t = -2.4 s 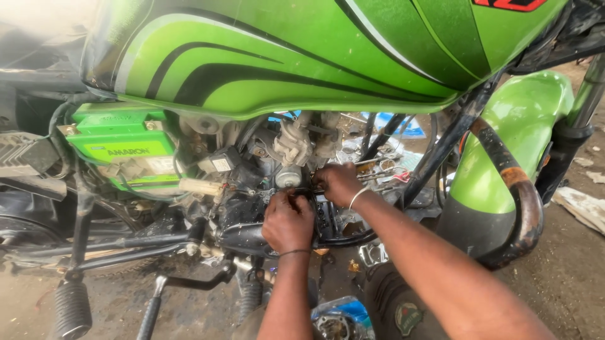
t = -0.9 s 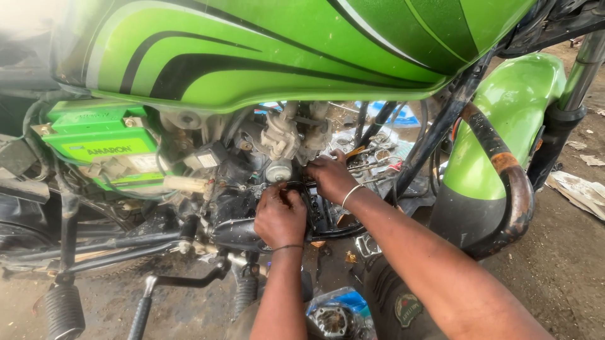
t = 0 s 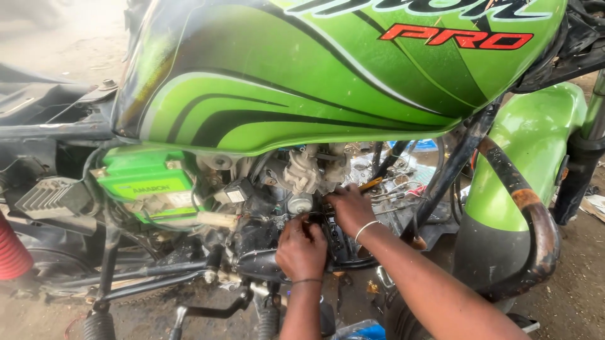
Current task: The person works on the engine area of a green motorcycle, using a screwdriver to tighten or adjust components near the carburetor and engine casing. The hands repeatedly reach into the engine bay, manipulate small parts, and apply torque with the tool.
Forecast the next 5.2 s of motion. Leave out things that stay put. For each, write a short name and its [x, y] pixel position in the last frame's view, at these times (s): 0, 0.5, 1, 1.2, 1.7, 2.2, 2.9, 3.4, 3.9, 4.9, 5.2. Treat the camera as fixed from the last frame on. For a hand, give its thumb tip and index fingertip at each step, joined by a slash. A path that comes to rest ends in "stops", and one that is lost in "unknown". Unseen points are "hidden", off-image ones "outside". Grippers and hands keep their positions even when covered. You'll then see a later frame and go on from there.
orange flat-bladed hand tool: [365, 187] [364, 189] [352, 182] [355, 182] [360, 187] [333, 200] [333, 200] [360, 193] [360, 194] [351, 195] [333, 198]

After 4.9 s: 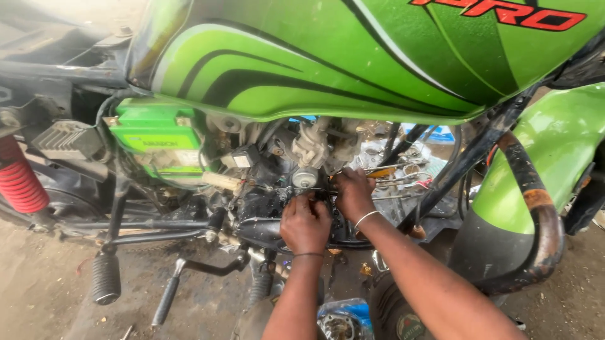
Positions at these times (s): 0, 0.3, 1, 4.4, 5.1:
orange flat-bladed hand tool: [357, 175] [339, 176] [340, 175] [335, 171] [337, 182]
left hand: [316, 201]/[311, 195] [316, 201]/[313, 193] [314, 200]/[310, 192] outside [339, 253]/[344, 246]
right hand: [342, 190]/[332, 185] [349, 185]/[340, 178] [347, 183]/[341, 175] [330, 185]/[336, 176] [335, 195]/[328, 186]

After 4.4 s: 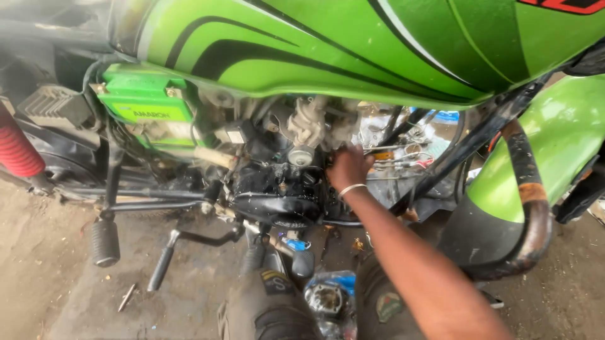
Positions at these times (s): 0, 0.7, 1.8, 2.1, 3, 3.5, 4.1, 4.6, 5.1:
orange flat-bladed hand tool: [337, 157] [338, 169] [368, 159] [365, 155] [364, 159] [363, 160] [343, 163] [346, 158] [341, 157]
left hand: outside/[344, 336] [336, 244]/[341, 237] [324, 237]/[328, 227] [326, 235]/[329, 225] [321, 240]/[324, 230] [315, 234]/[317, 225] [311, 228]/[315, 222] stops
right hand: [330, 172]/[337, 162] [335, 183]/[328, 173] [333, 171]/[338, 168] [331, 176]/[328, 164] [335, 176]/[330, 166] [336, 176]/[333, 168] [349, 175]/[346, 160] [356, 165]/[347, 161] [351, 163]/[354, 166]

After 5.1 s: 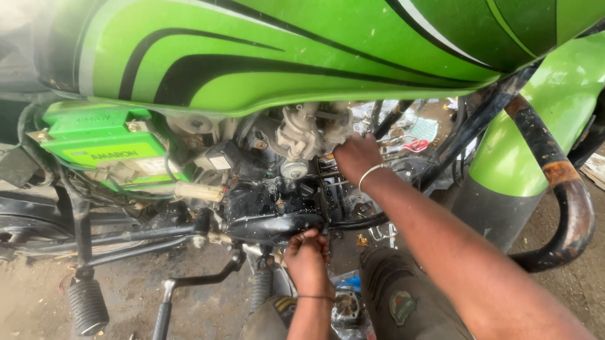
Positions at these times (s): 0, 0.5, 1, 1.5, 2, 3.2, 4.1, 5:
orange flat-bladed hand tool: [333, 156] [331, 154] [333, 156] [335, 158] [333, 159] hidden [326, 170] hidden
left hand: [313, 236]/[316, 231] [312, 236]/[313, 228] [311, 230]/[314, 228] [311, 234]/[310, 227] [307, 236]/[307, 228] [305, 239]/[304, 230] [302, 239]/[302, 234] [302, 240]/[300, 235]
right hand: [345, 160]/[347, 163] [345, 163]/[338, 161] [341, 160]/[343, 164] [341, 168]/[329, 167] [338, 182]/[328, 167] [341, 166]/[338, 168] [333, 174]/[322, 168] [397, 124]/[393, 117]

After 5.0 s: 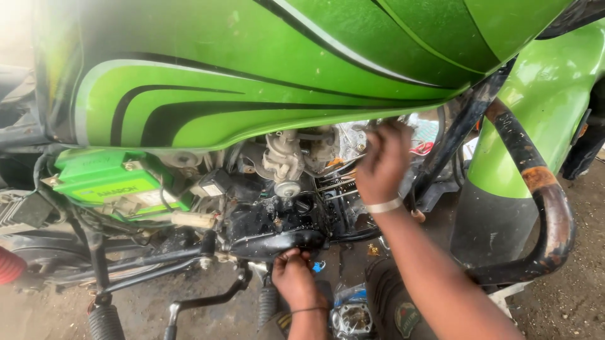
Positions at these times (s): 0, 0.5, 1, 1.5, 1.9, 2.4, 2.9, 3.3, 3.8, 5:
orange flat-bladed hand tool: hidden hidden hidden hidden hidden hidden hidden [353, 233] [343, 227] [351, 212]
left hand: [298, 253]/[296, 249] [316, 229]/[315, 220] [309, 207]/[303, 194] [310, 206]/[305, 194] [310, 207]/[305, 196] [311, 207]/[304, 194] [309, 207]/[304, 195] [337, 220]/[327, 211] [346, 235]/[344, 238] [325, 213]/[319, 205]
right hand: [377, 136]/[372, 130] [337, 215]/[342, 211] [334, 212]/[328, 199] [330, 206]/[324, 199] [328, 202]/[322, 198] [330, 202]/[325, 196] [330, 215]/[329, 200] [342, 202]/[340, 195] [348, 236]/[341, 212] [341, 203]/[339, 198]

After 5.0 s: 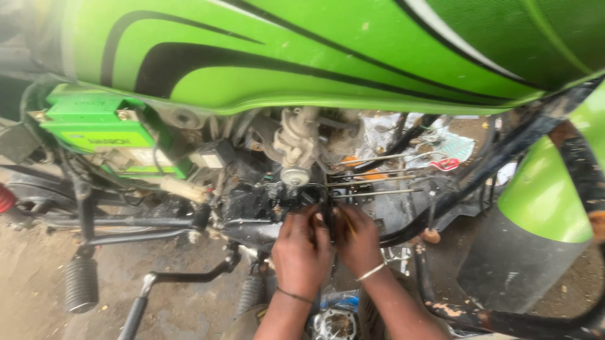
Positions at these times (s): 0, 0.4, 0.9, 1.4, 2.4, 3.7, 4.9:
orange flat-bladed hand tool: [348, 223] [360, 280] [378, 292] [396, 286] [401, 297] [402, 313] [403, 312]
left hand: [318, 220]/[313, 210] [397, 190]/[406, 181] [409, 193]/[413, 192] [426, 183]/[416, 185] [420, 181]/[420, 181] [415, 195]/[422, 193] [391, 197]/[391, 192]
right hand: [338, 211]/[337, 204] [344, 272]/[338, 263] [359, 292]/[350, 275] [377, 283]/[375, 281] [382, 293]/[377, 287] [382, 305]/[379, 297] [384, 304]/[379, 296]

